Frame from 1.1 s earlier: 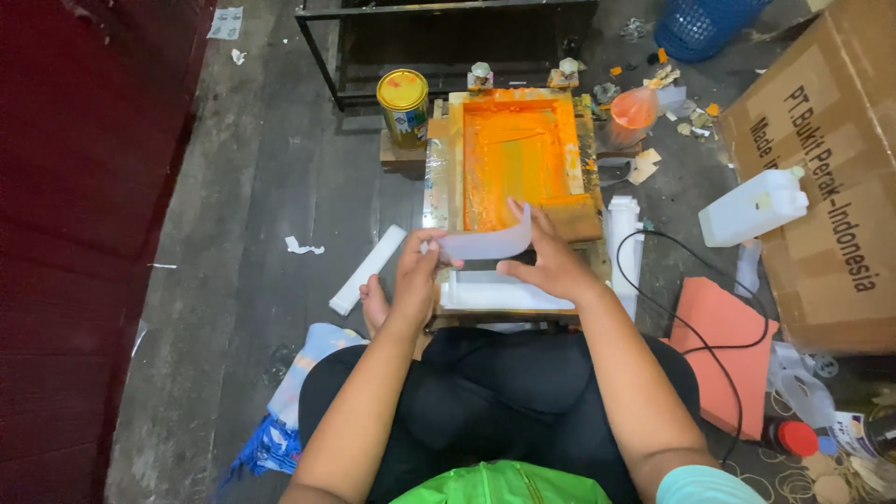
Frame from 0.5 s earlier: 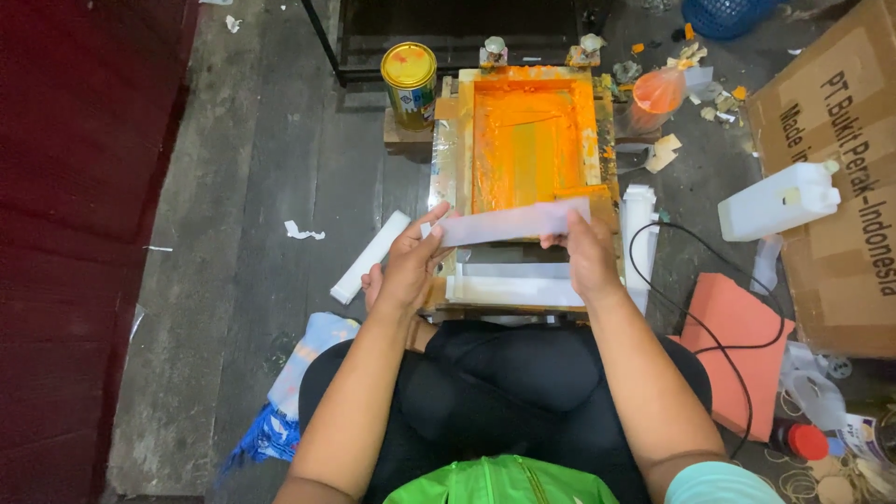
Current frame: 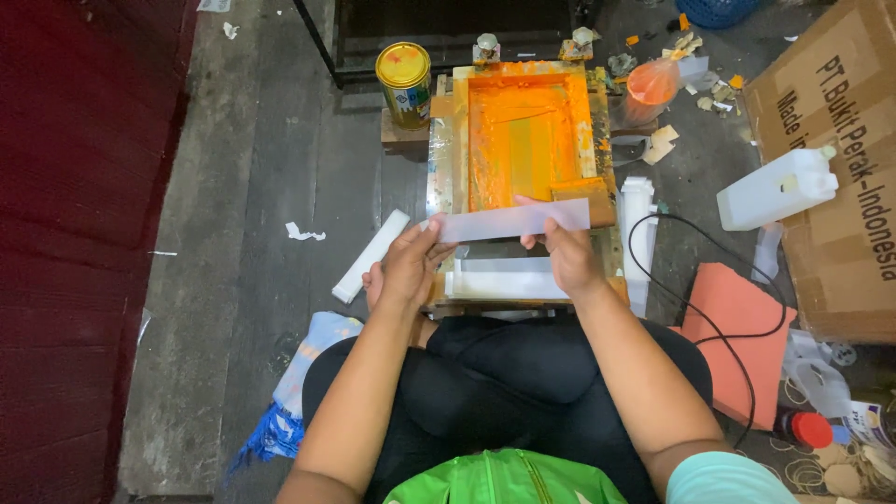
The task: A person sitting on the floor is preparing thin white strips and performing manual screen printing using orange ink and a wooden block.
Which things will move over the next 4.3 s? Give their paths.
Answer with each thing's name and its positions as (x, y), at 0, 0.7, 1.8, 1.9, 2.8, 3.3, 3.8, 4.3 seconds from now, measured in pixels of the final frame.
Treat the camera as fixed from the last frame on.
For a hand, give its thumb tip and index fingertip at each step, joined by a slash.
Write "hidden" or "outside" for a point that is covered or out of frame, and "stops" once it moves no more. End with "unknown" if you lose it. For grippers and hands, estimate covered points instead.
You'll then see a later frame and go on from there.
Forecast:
translucent white plastic strip: (508, 223) (552, 256) (518, 251) (504, 248) (439, 235) (437, 231) (426, 246) (441, 239)
left hand: (435, 224)/(441, 214) (480, 244)/(485, 246) (447, 231)/(449, 238) (436, 229)/(439, 234) (373, 220)/(375, 222) (430, 221)/(453, 202) (493, 251)/(490, 237) (478, 236)/(481, 238)
right hand: (548, 219)/(522, 203) (492, 254)/(476, 232) (502, 243)/(486, 227) (503, 243)/(486, 226) (508, 237)/(493, 224) (514, 232)/(498, 221) (492, 254)/(477, 237) (510, 242)/(496, 223)

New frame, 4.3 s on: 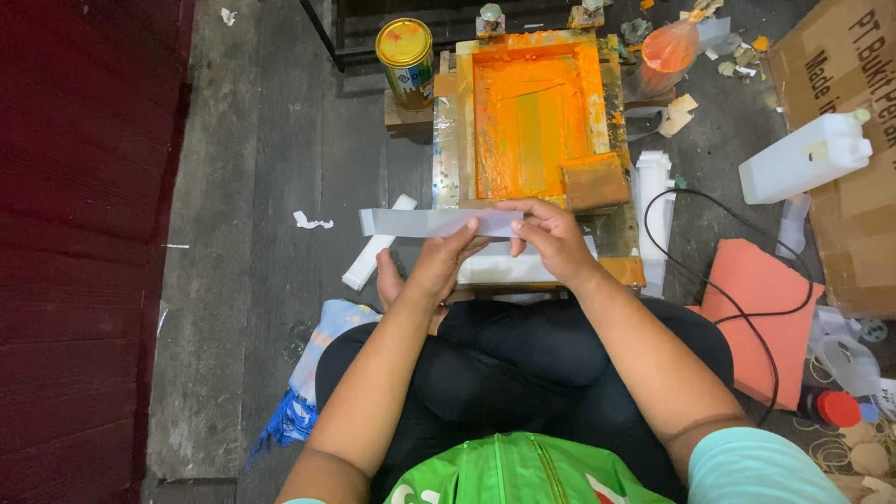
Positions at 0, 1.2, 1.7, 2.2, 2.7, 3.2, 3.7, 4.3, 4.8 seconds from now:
translucent white plastic strip: (442, 223) (441, 202) (462, 206) (481, 191) (485, 187) (500, 201) (501, 201) (543, 220) (557, 240)
left hand: (480, 218)/(484, 220) (444, 204)/(457, 208) (453, 208)/(463, 207) (420, 201)/(419, 194) (421, 207)/(416, 195) (411, 223)/(425, 199) (430, 207)/(421, 193) (466, 221)/(464, 214) (493, 236)/(489, 240)
right hand: (513, 224)/(499, 204) (545, 194)/(546, 188) (532, 203)/(531, 208) (548, 192)/(546, 187) (559, 194)/(547, 184) (557, 193)/(562, 184) (554, 189)/(564, 160) (513, 221)/(501, 199) (493, 239)/(478, 221)

